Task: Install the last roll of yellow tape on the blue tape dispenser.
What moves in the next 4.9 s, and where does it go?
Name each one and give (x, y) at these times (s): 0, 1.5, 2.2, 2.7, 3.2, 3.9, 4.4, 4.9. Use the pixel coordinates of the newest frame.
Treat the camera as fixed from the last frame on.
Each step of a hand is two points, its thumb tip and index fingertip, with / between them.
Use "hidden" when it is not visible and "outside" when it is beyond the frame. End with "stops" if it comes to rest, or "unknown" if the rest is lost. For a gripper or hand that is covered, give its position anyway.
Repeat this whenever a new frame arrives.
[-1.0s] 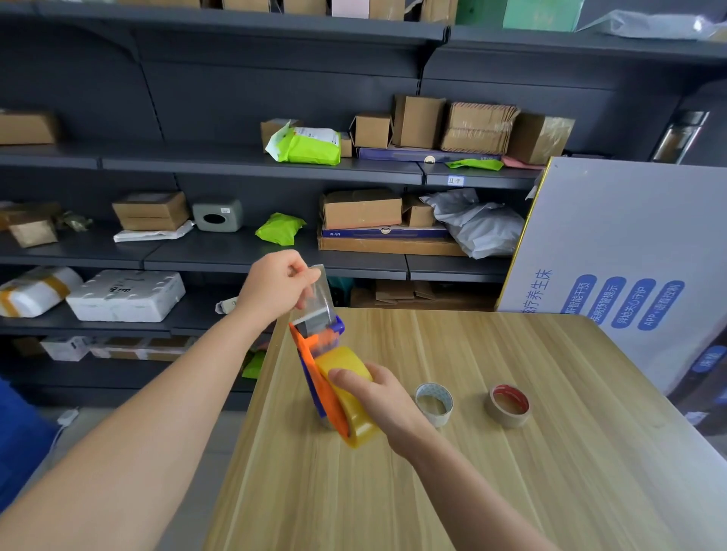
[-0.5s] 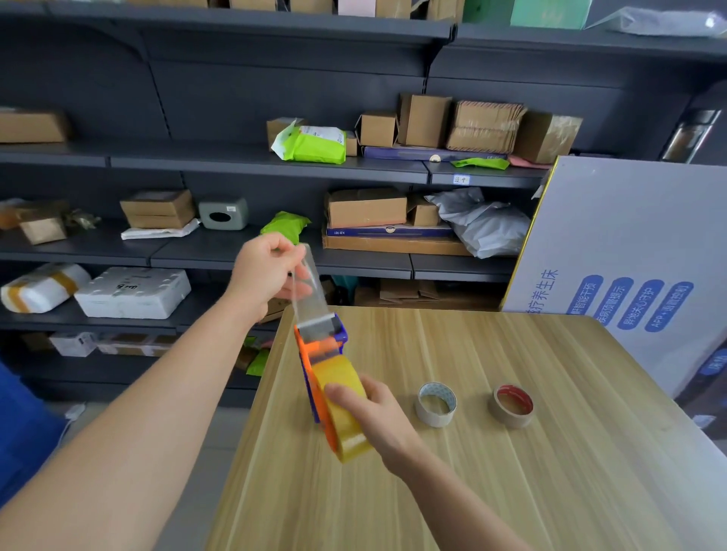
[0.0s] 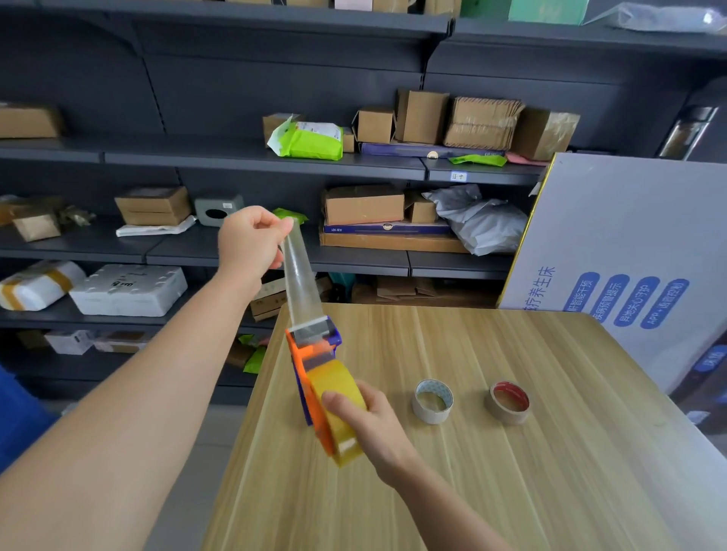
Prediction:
blue and orange tape dispenser with yellow tape roll: (327, 395) (338, 375) (359, 363) (372, 341) (383, 338) (396, 347) (406, 387) (393, 513)
left hand: (291, 219)/(287, 233) (244, 216)/(238, 226) (289, 327)/(288, 328) (341, 355)/(345, 346) (351, 340)/(364, 352) (363, 372)/(375, 378) (378, 425)/(385, 420) outside
right hand: (321, 396)/(321, 398) (352, 375)/(343, 383) (382, 349)/(372, 347) (395, 319)/(378, 328) (403, 313)/(389, 320) (416, 317)/(398, 323) (421, 356)/(399, 363) (409, 482)/(398, 506)

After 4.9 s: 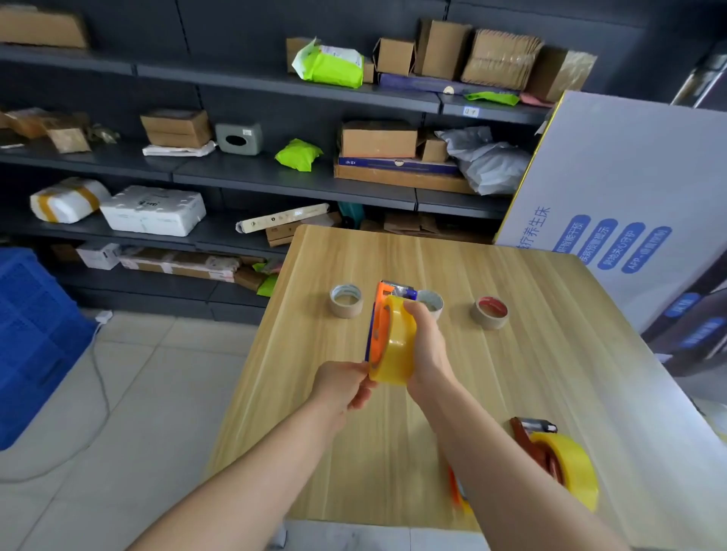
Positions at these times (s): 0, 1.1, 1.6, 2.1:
blue and orange tape dispenser with yellow tape roll: (390, 334) (382, 464) stops
left hand: (372, 372)/(376, 378) (360, 513)/(380, 514) (389, 461)/(385, 452) (385, 458)/(386, 458)
right hand: (403, 308)/(394, 319) (380, 430)/(384, 448) (384, 438)/(388, 449) (387, 445)/(389, 443)

